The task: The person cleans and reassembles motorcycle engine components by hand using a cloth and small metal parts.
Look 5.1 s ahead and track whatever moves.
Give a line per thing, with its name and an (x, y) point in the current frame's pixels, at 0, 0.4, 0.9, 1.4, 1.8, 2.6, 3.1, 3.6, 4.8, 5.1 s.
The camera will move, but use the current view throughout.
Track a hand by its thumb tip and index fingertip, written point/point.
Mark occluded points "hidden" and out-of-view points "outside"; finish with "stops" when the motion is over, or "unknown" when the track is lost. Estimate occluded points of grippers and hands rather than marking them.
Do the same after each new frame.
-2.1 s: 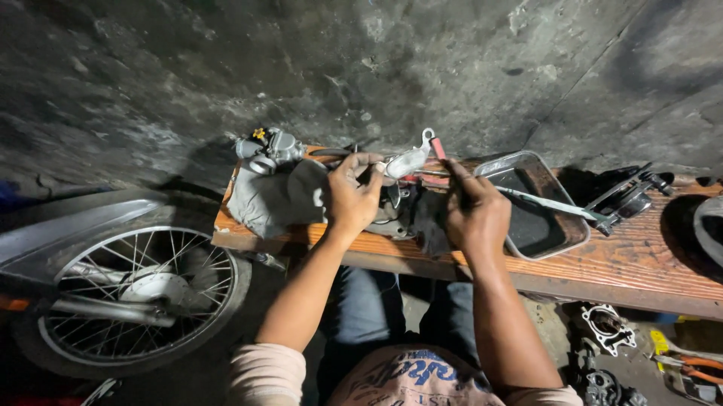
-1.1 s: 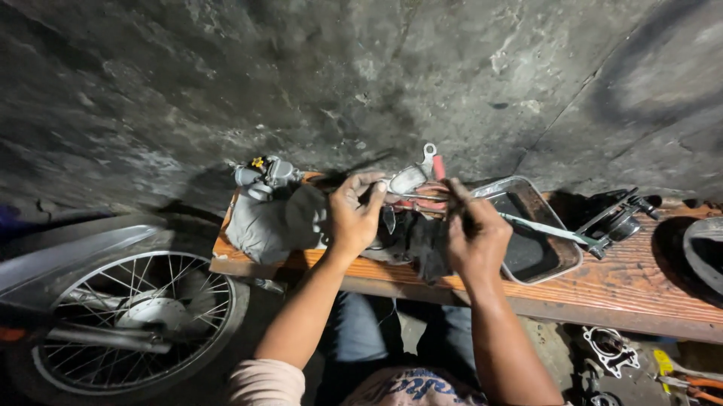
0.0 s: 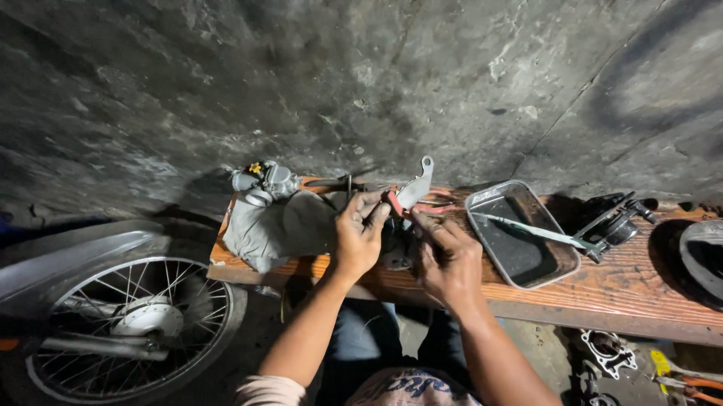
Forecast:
grey metal brake pad: (413, 191) (411, 192) (415, 192) (410, 191) (410, 189) (401, 189) (430, 188) (411, 202) (380, 250) (380, 251)
left hand: (383, 206)/(383, 195) (382, 208)/(380, 200) (385, 210)/(383, 202) (380, 208)/(379, 197) (378, 207)/(377, 199) (373, 206)/(374, 195) (402, 206)/(400, 195) (410, 190)/(406, 178) (349, 256)/(352, 240) (351, 254)/(351, 237)
right hand: (421, 241)/(409, 219) (421, 243)/(410, 221) (423, 240)/(412, 216) (420, 239)/(408, 217) (425, 239)/(414, 213) (427, 190)/(420, 178) (436, 191)/(428, 182) (419, 218)/(416, 194) (413, 256)/(414, 236) (410, 251)/(411, 235)

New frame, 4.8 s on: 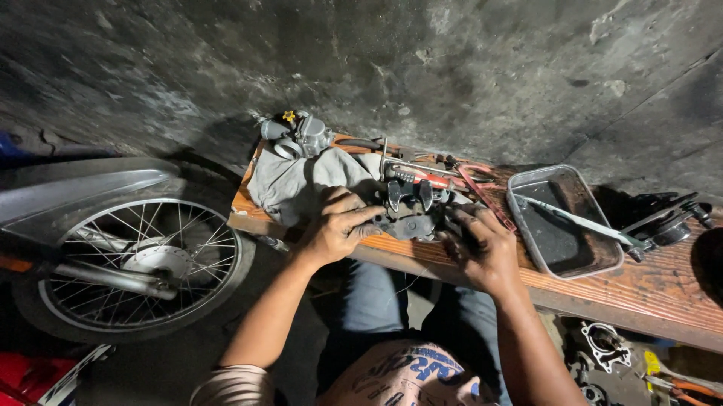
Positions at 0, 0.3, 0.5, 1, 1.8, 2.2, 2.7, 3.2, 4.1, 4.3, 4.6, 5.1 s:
grey metal brake pad: (411, 227) (411, 227) (409, 228) (395, 228) (384, 232) (399, 229) (411, 218) (411, 213) hidden hidden hidden hidden
left hand: (378, 228)/(382, 212) (381, 227)/(381, 209) (381, 227)/(380, 209) (373, 210)/(379, 192) (374, 206)/(386, 191) (376, 210)/(385, 190) (387, 209)/(377, 192) (388, 203)/(381, 179) (406, 224)/(416, 206) (403, 206)/(408, 187) (396, 198)/(402, 180) (396, 200)/(405, 188)
right hand: (444, 237)/(449, 216) (442, 231)/(445, 215) (442, 231)/(446, 215) (429, 244)/(438, 238) (406, 262)/(415, 263) (430, 250)/(437, 248) (442, 217)/(450, 215) (445, 214)/(449, 211) (446, 236)/(446, 216) (450, 239)/(451, 219) (451, 242)/(452, 221) (451, 248)/(453, 227)

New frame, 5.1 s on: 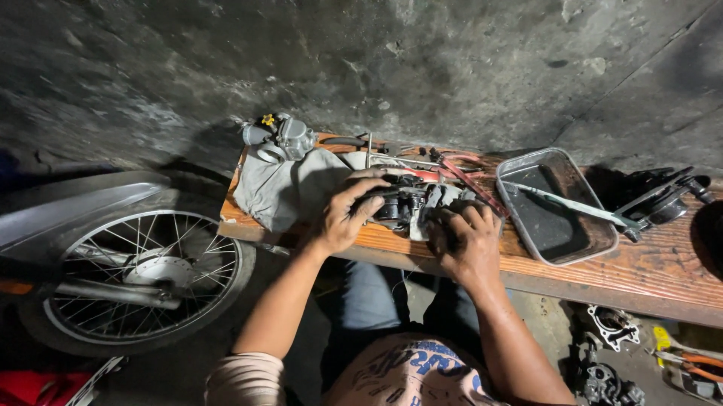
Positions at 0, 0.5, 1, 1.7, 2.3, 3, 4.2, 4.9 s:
black brake caliper: (394, 203) (400, 202) (394, 194) (390, 189) stops
small dirty grey rag: (438, 206) (438, 206) (438, 206) (446, 204) (445, 197) (443, 189) (452, 201) (438, 199)
left hand: (379, 198)/(388, 185) (387, 196)/(390, 183) (393, 201)/(388, 177) (469, 254)/(499, 230) (484, 215)/(494, 209) (438, 172)/(458, 168) (468, 240)/(457, 241) (484, 210)/(476, 220)
right hand: (442, 241)/(442, 220) (440, 238)/(445, 218) (433, 240)/(437, 218) (484, 255)/(493, 235) (489, 252)/(497, 226) (446, 224)/(451, 205) (521, 226)/(524, 228) (516, 219)/(516, 222)

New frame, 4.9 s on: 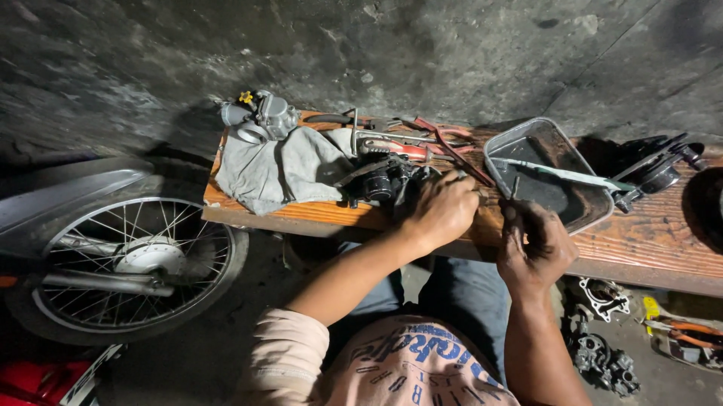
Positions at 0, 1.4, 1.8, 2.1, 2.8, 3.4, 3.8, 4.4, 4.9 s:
small dirty grey rag: (432, 186) (449, 193) (429, 187) (439, 185) (439, 185) (449, 194) stops
small metal pin: (515, 188) (500, 199) (486, 196) (477, 194) (457, 191) (472, 194) (474, 198) (446, 200) (449, 200)
left hand: (480, 196)/(472, 206) (465, 204)/(470, 194) (417, 214)/(423, 206) (417, 212)/(422, 202) (413, 212)/(420, 207) (401, 196)/(383, 137) (399, 197)/(390, 151) (391, 204)/(386, 150) (387, 206)/(383, 146)
right hand: (514, 206)/(514, 209) (497, 216)/(503, 218) (444, 216)/(452, 215) (458, 215)/(462, 215) (465, 212)/(466, 207) (472, 212)/(474, 210) (476, 216)/(478, 217) (457, 226)/(457, 228) (456, 222)/(457, 225)

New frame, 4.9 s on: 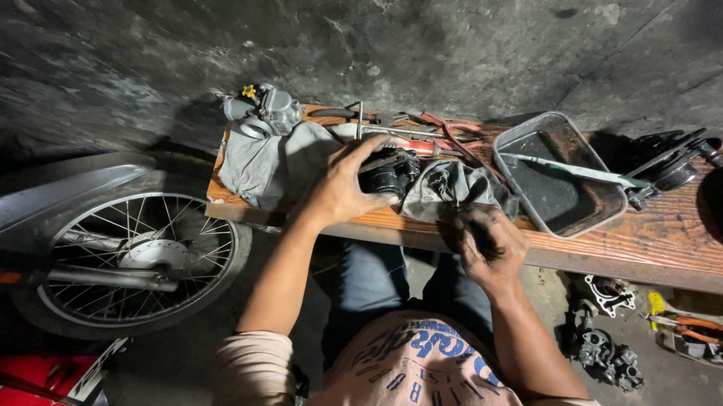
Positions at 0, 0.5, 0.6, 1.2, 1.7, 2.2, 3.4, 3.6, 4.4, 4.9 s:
black brake caliper: (387, 174) (400, 171) (401, 174) (401, 170) (400, 170) (388, 157) (378, 172) (377, 173) (372, 178) (372, 183)
left hand: (391, 204)/(388, 143) (404, 206)/(414, 140) (400, 211)/(420, 147) (398, 198)/(411, 145) (395, 199)/(410, 142) (408, 175)/(381, 133) (390, 192)/(350, 173) (386, 197)/(348, 177) (342, 186)/(338, 138) (359, 182)/(363, 147)
right hand: (462, 221)/(464, 224) (460, 228)/(464, 223) (459, 228)/(463, 222) (459, 223)/(459, 222) (461, 226)/(463, 225) (459, 210)/(461, 209) (416, 175)/(416, 173) (410, 178)/(410, 176) (406, 193)/(407, 197) (409, 197)/(410, 201)

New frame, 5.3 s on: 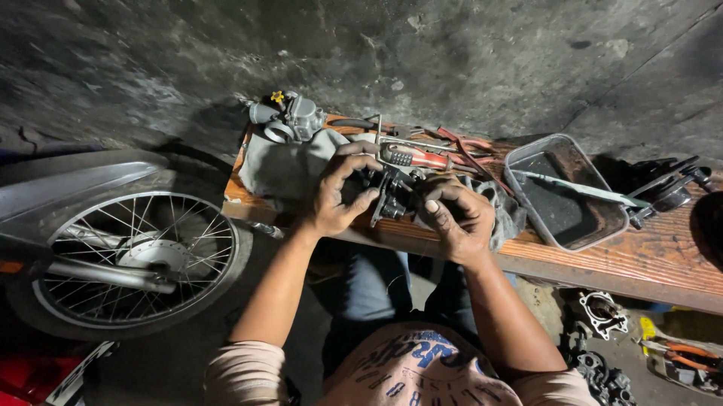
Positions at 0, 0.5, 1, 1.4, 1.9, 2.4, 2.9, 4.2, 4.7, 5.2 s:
black brake caliper: (392, 193) (393, 194) (395, 196) (399, 201) (405, 201) (407, 199) (397, 191) (403, 192) (401, 199) (396, 203)
left hand: (378, 192)/(379, 167) (374, 193)/(387, 171) (376, 196)/(387, 174) (385, 202)/(393, 179) (394, 202)/(404, 180) (400, 206)/(403, 175) (406, 213)/(403, 160) (410, 205)/(401, 173) (405, 207)/(393, 180) (408, 240)/(382, 188)
right hand: (433, 201)/(430, 206) (430, 202)/(428, 206) (426, 198)/(423, 201) (422, 194)/(422, 192) (420, 193)/(425, 188) (424, 190)/(422, 191) (409, 203)/(410, 170) (469, 200)/(468, 196) (432, 219)/(437, 215) (400, 229)/(417, 213)

